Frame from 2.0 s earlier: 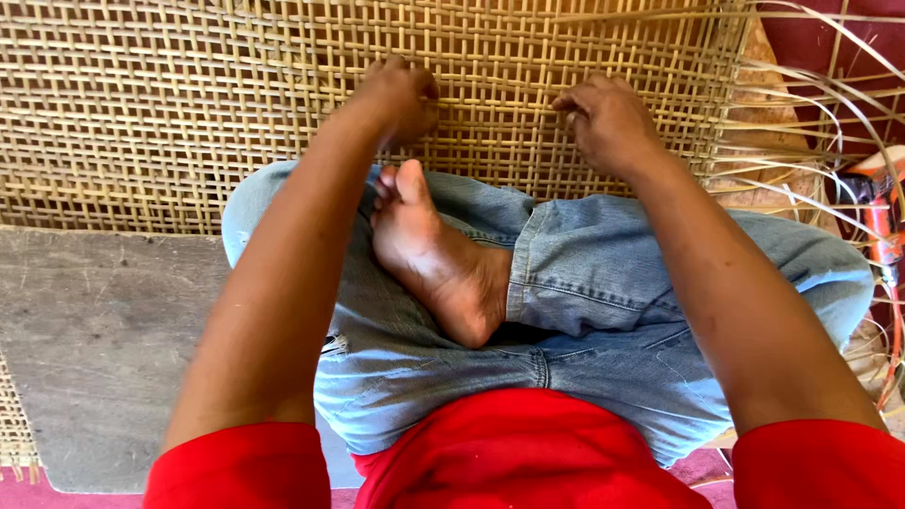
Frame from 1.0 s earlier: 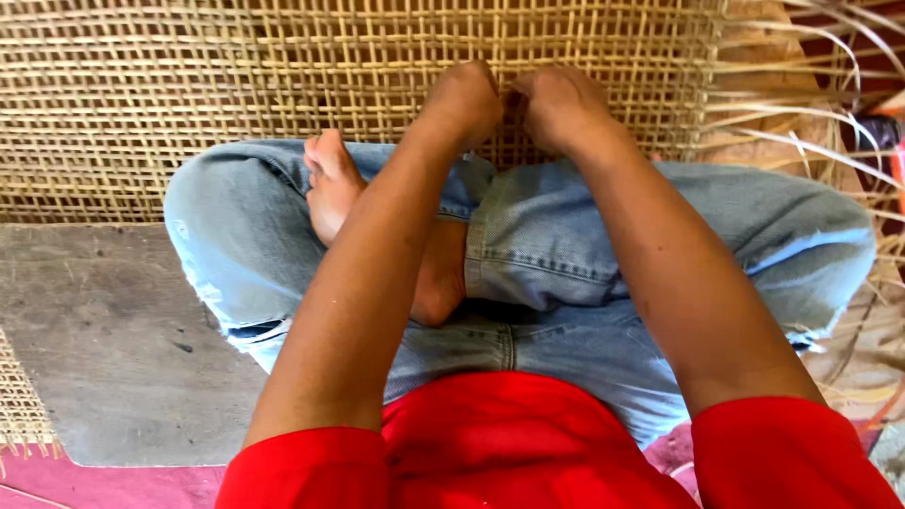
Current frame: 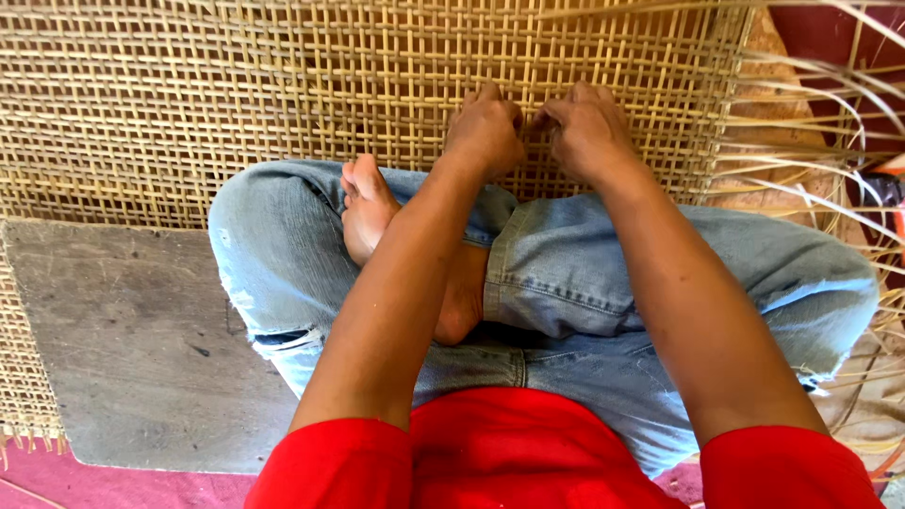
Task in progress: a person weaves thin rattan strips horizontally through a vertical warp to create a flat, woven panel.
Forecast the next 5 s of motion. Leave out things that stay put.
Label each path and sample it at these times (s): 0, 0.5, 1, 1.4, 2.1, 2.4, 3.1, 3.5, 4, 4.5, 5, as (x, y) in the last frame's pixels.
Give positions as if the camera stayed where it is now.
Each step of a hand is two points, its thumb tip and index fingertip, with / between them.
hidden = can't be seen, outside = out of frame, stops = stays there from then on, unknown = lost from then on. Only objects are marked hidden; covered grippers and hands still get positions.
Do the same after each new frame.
left hand: (511, 139)/(515, 130) (506, 126)/(514, 95) (497, 116)/(520, 73) (507, 107)/(519, 78) (535, 119)/(553, 95) (553, 138)/(569, 108) (560, 144)/(573, 110) (554, 147)/(574, 117) (558, 151)/(563, 131) (559, 138)/(572, 107) (563, 128)/(574, 88)
right hand: (563, 134)/(539, 129) (560, 125)/(542, 103) (571, 90)/(554, 77) (576, 102)/(549, 93) (632, 100)/(614, 100) (636, 104)/(612, 102) (666, 113)/(648, 116) (627, 125)/(609, 125) (618, 126)/(608, 132) (624, 112)/(611, 110) (647, 83)/(632, 92)

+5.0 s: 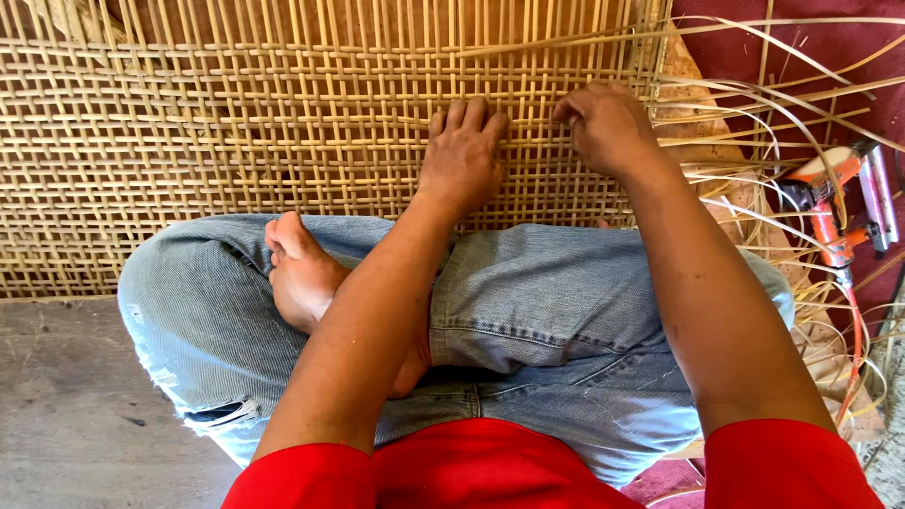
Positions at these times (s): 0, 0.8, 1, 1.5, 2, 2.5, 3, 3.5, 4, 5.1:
left hand: (495, 162)/(503, 123) (489, 118)/(496, 90) (488, 116)/(494, 91) (457, 112)/(472, 84) (438, 100)/(442, 84) (367, 121)/(363, 87) (348, 123)/(350, 96) (276, 115)/(287, 107) (303, 119)/(315, 112) (357, 73)/(365, 75)
right hand: (572, 115)/(559, 123) (568, 109)/(538, 95) (572, 106)/(540, 97) (549, 95)/(535, 91) (494, 102)/(476, 95) (412, 102)/(399, 91) (412, 107)/(397, 100) (349, 106)/(336, 102) (362, 124)/(343, 119) (422, 36)/(420, 52)

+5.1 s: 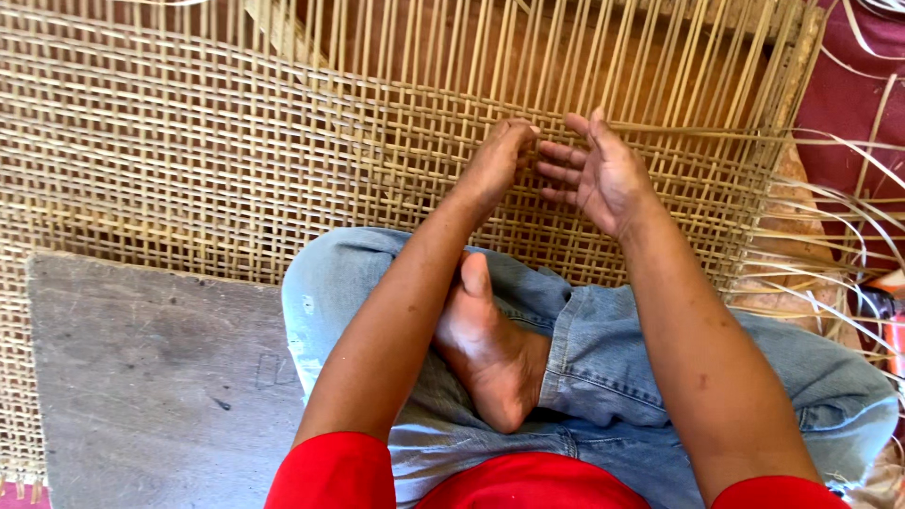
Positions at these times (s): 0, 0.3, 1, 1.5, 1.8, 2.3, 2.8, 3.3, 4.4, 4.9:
left hand: (532, 131)/(535, 133) (530, 124)/(531, 129) (504, 115)/(513, 120) (503, 109)/(517, 112) (485, 103)/(495, 122) (476, 103)/(488, 110) (462, 90)/(468, 105) (453, 89)/(470, 107) (424, 78)/(439, 99) (414, 94)/(419, 79)
right hand: (602, 112)/(575, 120) (598, 112)/(562, 123) (589, 114)/(545, 114) (587, 106)/(532, 109) (579, 108)/(531, 112) (562, 104)/(515, 107) (559, 99)/(509, 111) (525, 93)/(475, 102) (495, 83)/(462, 99) (445, 120)/(443, 96)

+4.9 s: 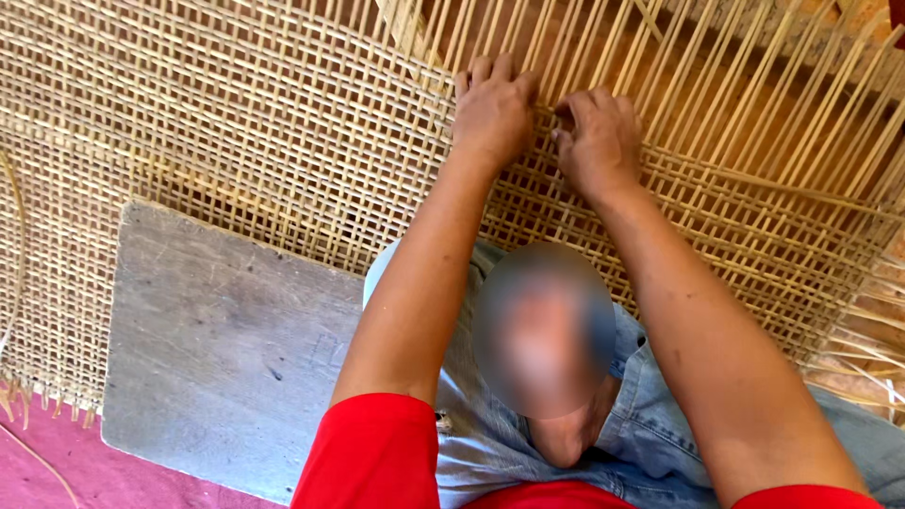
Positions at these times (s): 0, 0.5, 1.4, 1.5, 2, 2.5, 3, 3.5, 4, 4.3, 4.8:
left hand: (527, 102)/(533, 87) (492, 85)/(499, 86) (461, 107)/(457, 89) (463, 107)/(460, 89) (489, 95)/(497, 70) (558, 136)/(545, 94) (722, 200)/(724, 180) (726, 182)/(725, 175) (711, 185)/(723, 164) (738, 185)/(740, 152) (777, 202)/(772, 183)
right hand: (553, 134)/(556, 109) (552, 134)/(557, 121) (501, 126)/(497, 118) (503, 127)/(499, 117) (533, 113)/(532, 104) (679, 240)/(675, 214) (792, 229)/(800, 205) (788, 214)/(796, 208) (794, 216)/(797, 210) (807, 220)/(806, 210) (834, 233)/(849, 223)

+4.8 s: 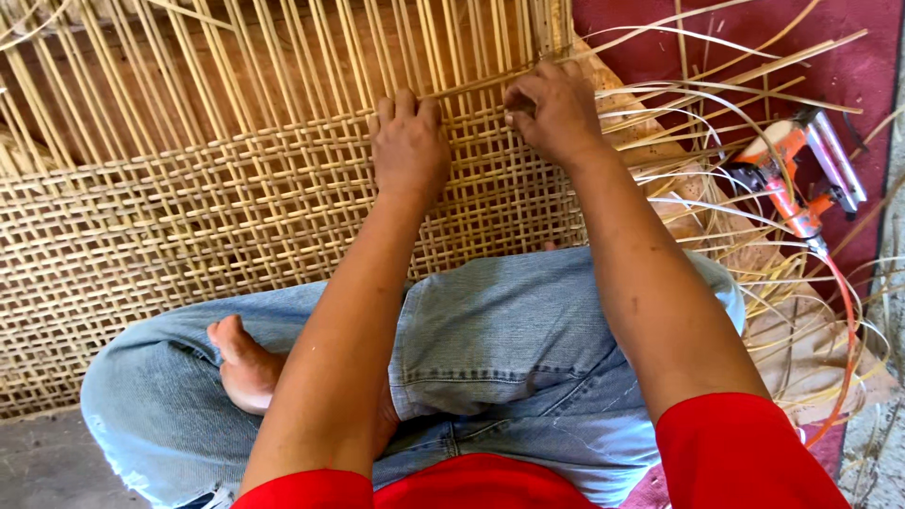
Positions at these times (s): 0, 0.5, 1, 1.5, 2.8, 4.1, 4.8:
left hand: (437, 121)/(431, 104) (419, 124)/(416, 115) (292, 151)/(283, 139) (285, 153)/(295, 143) (216, 168)/(223, 159) (257, 216)/(242, 198) (250, 156)/(224, 116)
right hand: (504, 119)/(507, 104) (504, 122)/(503, 106) (324, 154)/(319, 140) (324, 149)/(323, 143) (256, 167)/(258, 164) (366, 253)/(353, 224) (296, 143)/(294, 136)

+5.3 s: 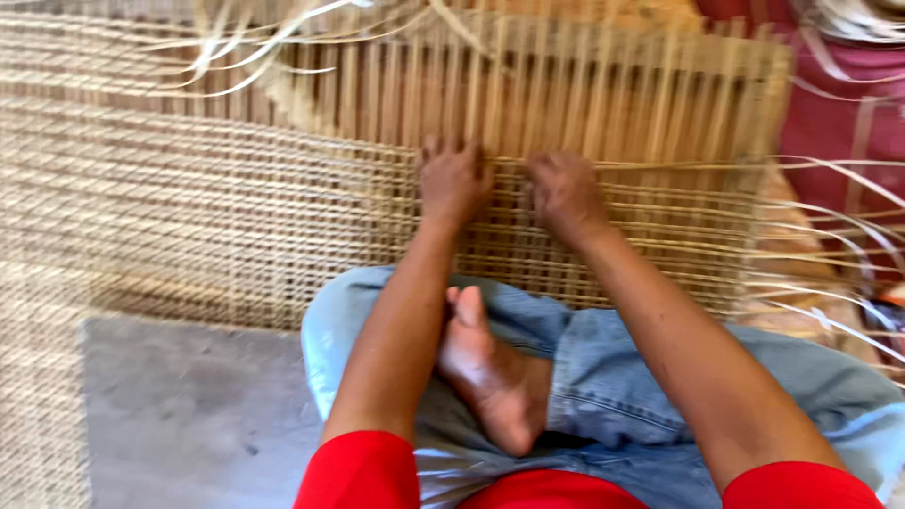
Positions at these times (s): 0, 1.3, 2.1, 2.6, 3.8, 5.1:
long thin rattan strip: (735, 165) (771, 178) (802, 162) (772, 163) (748, 162) (744, 140)
thin curved rattan strip: hidden (653, 163) (668, 165) (598, 157) (550, 200) (604, 210)
left hand: (491, 170)/(481, 136) (616, 188)/(609, 161) (722, 166)/(663, 166) (604, 154)/(605, 147) (587, 179)/(575, 179) (584, 168)/(582, 164)
right hand: (537, 180)/(532, 175) (688, 176)/(701, 174) (698, 155)/(699, 167) (700, 168)/(698, 164) (622, 186)/(614, 172) (633, 173)/(632, 173)

